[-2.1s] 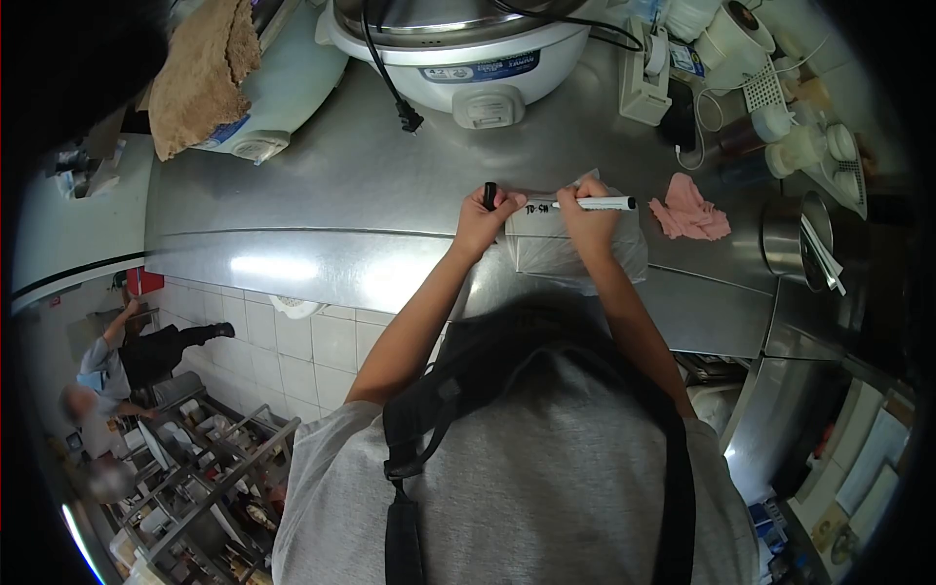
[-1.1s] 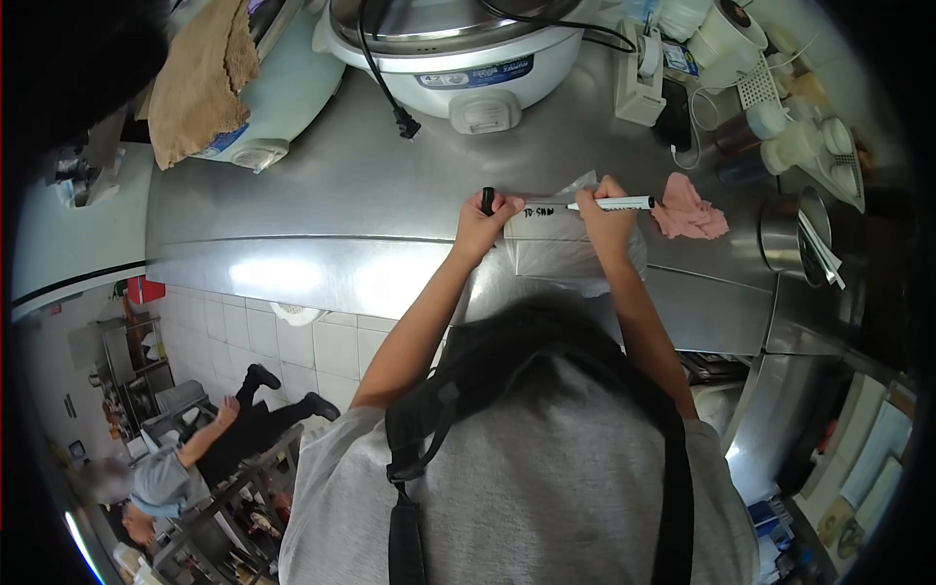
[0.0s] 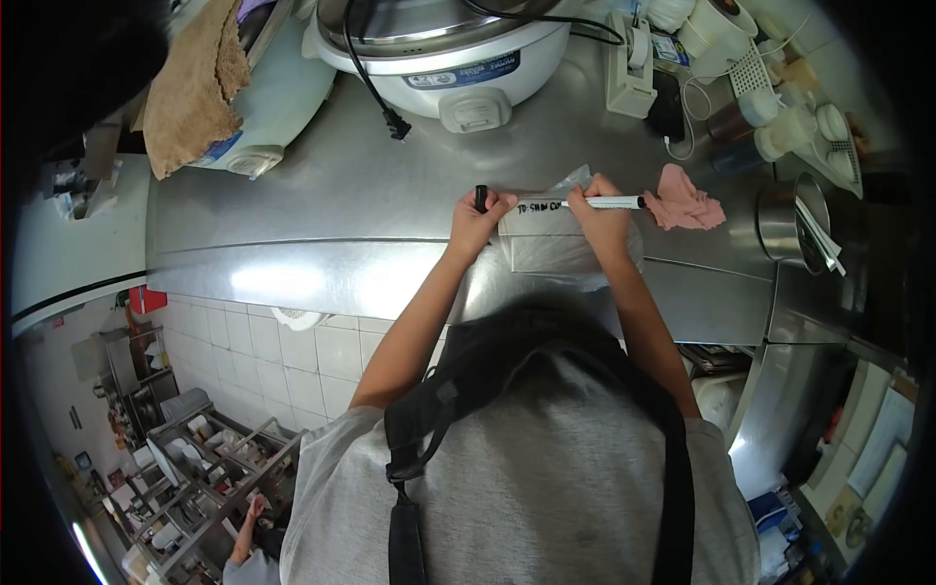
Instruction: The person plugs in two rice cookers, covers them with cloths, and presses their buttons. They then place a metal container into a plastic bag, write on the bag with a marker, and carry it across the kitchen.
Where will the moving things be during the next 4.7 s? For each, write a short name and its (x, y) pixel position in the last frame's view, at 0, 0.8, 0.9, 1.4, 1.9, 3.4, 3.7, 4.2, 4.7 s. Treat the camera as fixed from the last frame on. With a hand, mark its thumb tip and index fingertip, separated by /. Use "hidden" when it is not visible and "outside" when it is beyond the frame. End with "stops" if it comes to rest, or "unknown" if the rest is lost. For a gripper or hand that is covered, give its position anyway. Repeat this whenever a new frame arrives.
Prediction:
white marker pen: (605, 202) (612, 201) (613, 201) (628, 197) (570, 213) (578, 213) (590, 212) stops
right hand: (574, 189)/(592, 204) (583, 187)/(598, 202) (584, 187)/(599, 202) (597, 177)/(609, 195) (531, 204)/(549, 217) (539, 202)/(554, 214) (550, 201)/(564, 215) stops

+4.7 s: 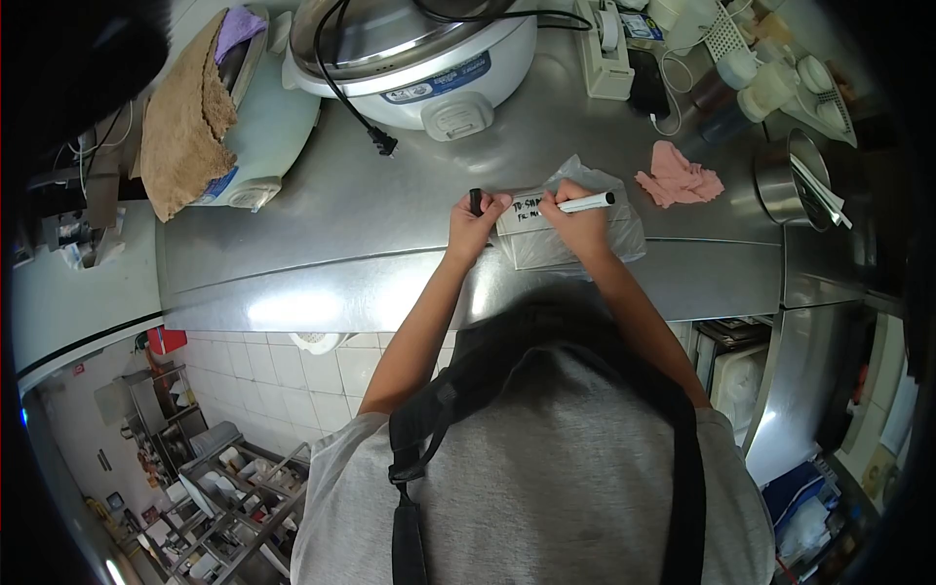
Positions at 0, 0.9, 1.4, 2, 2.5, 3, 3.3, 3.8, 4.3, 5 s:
white marker pen: (579, 203) (590, 207) (594, 205) (594, 206) (609, 205) (602, 207) (605, 206) (608, 206) stops
right hand: (544, 196)/(561, 208) (553, 197)/(571, 207) (558, 196)/(576, 209) (558, 196)/(576, 209) (568, 193)/(586, 208) (567, 195)/(584, 208) (570, 194)/(588, 209) (575, 192)/(591, 208) (577, 192)/(594, 208) (582, 191)/(599, 207)

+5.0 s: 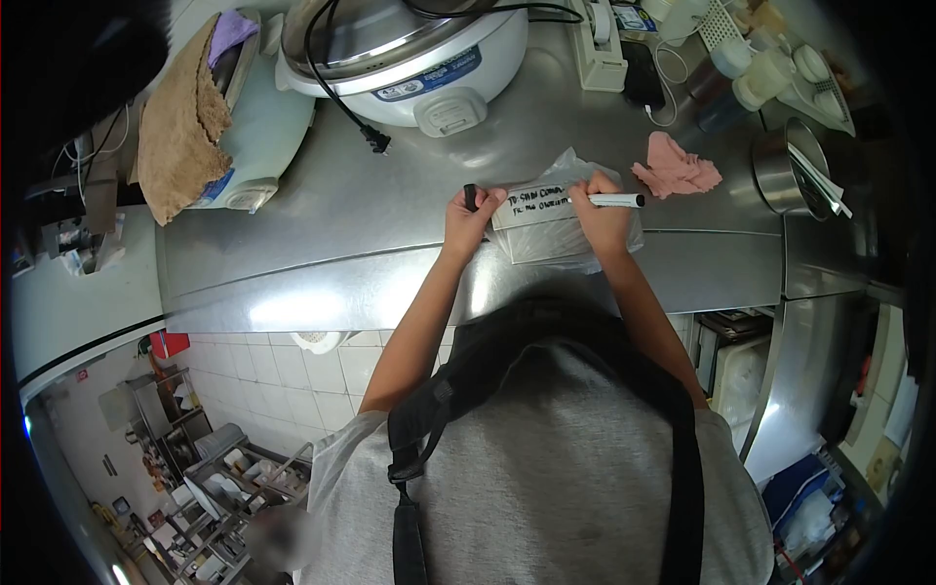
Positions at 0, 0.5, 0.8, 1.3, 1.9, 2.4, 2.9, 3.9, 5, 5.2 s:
white marker pen: (608, 199) (617, 196) (589, 209) (564, 215) (568, 215) (569, 213) (570, 214) (580, 214) (592, 210) (591, 211)
left hand: (497, 197)/(484, 206) (500, 199)/(484, 203) (516, 235)/(486, 209) stops
right hand: (577, 183)/(594, 199) (586, 179)/(599, 196) (547, 185)/(557, 191) (529, 204)/(546, 215) (532, 206)/(547, 215) (536, 203)/(551, 213) (539, 203)/(551, 212) (546, 202)/(564, 215) (556, 199)/(575, 214) (556, 201)/(576, 214)

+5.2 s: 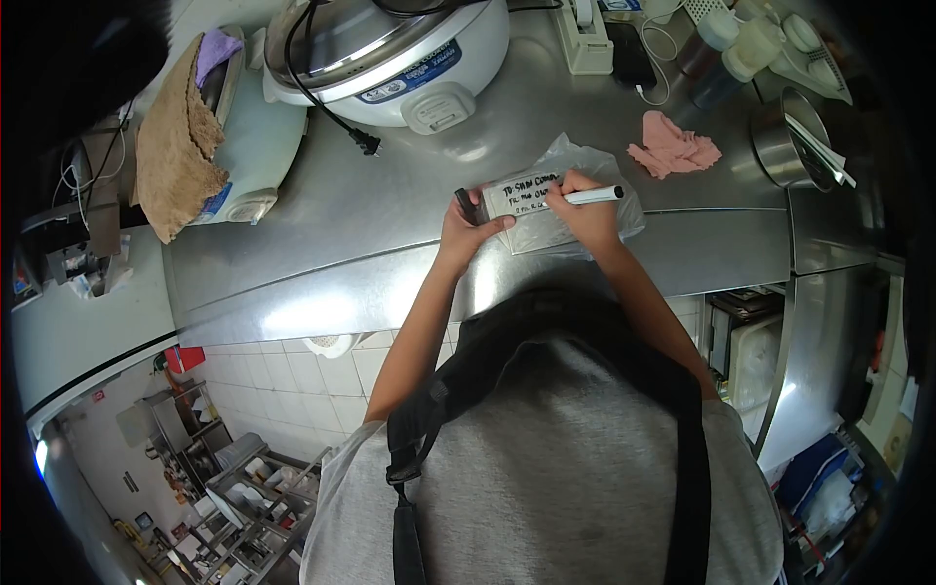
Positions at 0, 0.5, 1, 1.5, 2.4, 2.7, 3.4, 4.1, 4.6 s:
white marker pen: (586, 196) (591, 196) (593, 195) (601, 191) (562, 211) (565, 208) (570, 209) (578, 205) (578, 208)
right hand: (550, 188)/(571, 200) (555, 187)/(571, 197) (559, 186)/(573, 196) (563, 176)/(579, 195) (526, 206)/(545, 215) (529, 202)/(548, 212) (534, 204)/(552, 212) stops

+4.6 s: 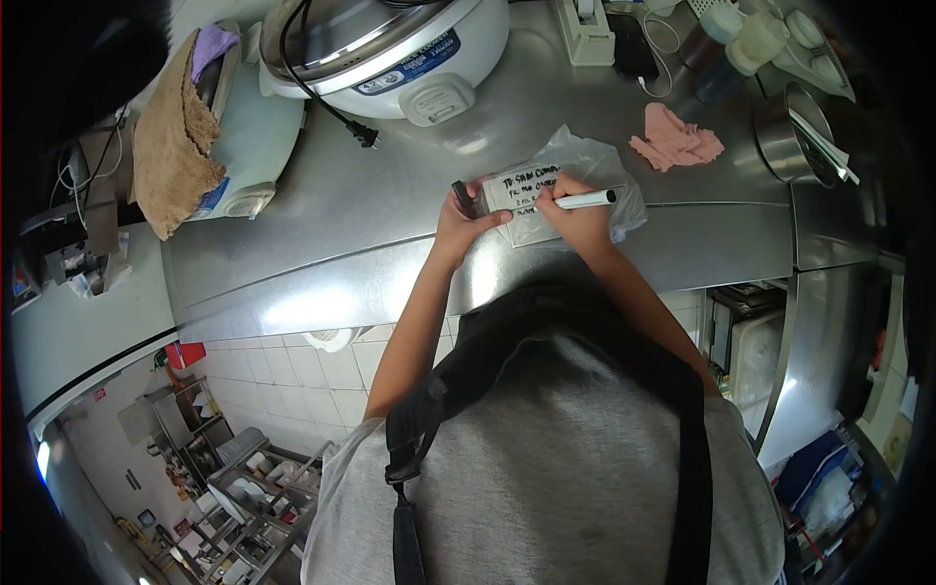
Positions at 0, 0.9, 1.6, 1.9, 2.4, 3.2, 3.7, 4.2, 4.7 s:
metal container in a clear plastic bag: (560, 197) (562, 199) (553, 200) (553, 200) (548, 192) (558, 190) (556, 195) (554, 243) (635, 388)
white marker pen: (579, 200) (581, 200) (542, 222) (541, 236) (632, 97) outside outside hidden hidden
black marker cap: (462, 195) (461, 194) (470, 213) (484, 227) (591, 144) hidden hidden hidden hidden
left hand: (508, 220)/(476, 197) (510, 219)/(476, 197) (494, 219)/(470, 222) (501, 232)/(493, 225) (589, 229)/(571, 155) (504, 201)/(477, 178) (522, 250)/(475, 182) (507, 271)/(510, 187) (599, 413)/(667, 349)
right hand: (540, 194)/(559, 204) (545, 192)/(561, 203) (530, 204)/(514, 213) (524, 218)/(513, 237) (633, 66)/(623, 97) outside (620, 130)/(615, 129) (609, 273)/(627, 261) (659, 414)/(640, 383)

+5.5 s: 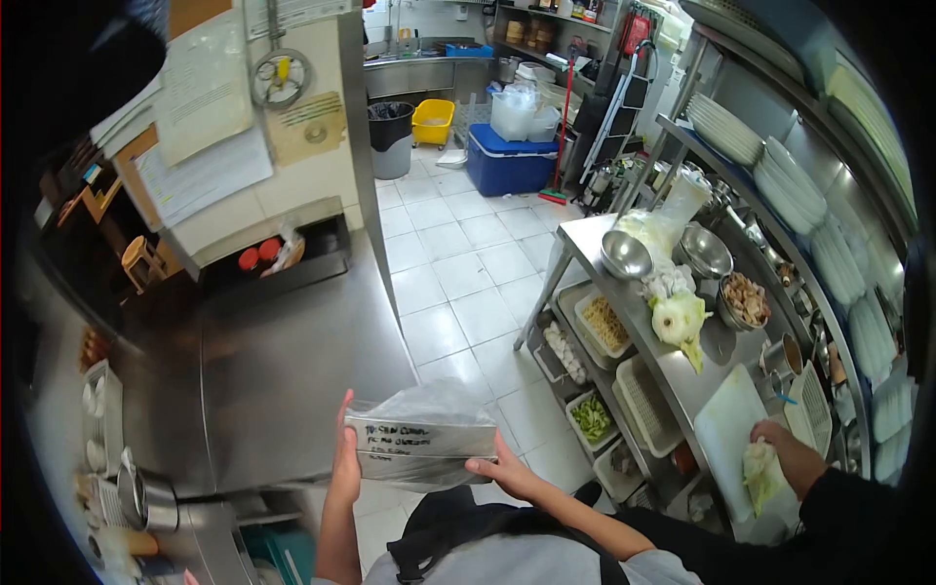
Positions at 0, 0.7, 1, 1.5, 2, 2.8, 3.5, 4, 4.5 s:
metal container in a clear plastic bag: (421, 443) (478, 217) (472, 180) (515, 131) (526, 81) (496, 136) stops
left hand: (341, 422)/(362, 403) (427, 201)/(441, 204) (436, 162)/(440, 169) (485, 114)/(498, 117) (464, 157)/(460, 162) (454, 157)/(449, 163) (490, 183)/(488, 191) (446, 175)/(444, 181) (440, 153)/(441, 158)
right hand: (468, 466)/(474, 424) (512, 207)/(509, 205) (498, 163)/(490, 176) (537, 127)/(526, 133) (538, 81)/(528, 82) (502, 129)/(500, 136) (486, 156)/(488, 156) (457, 130)/(466, 136) (467, 115)/(467, 119)

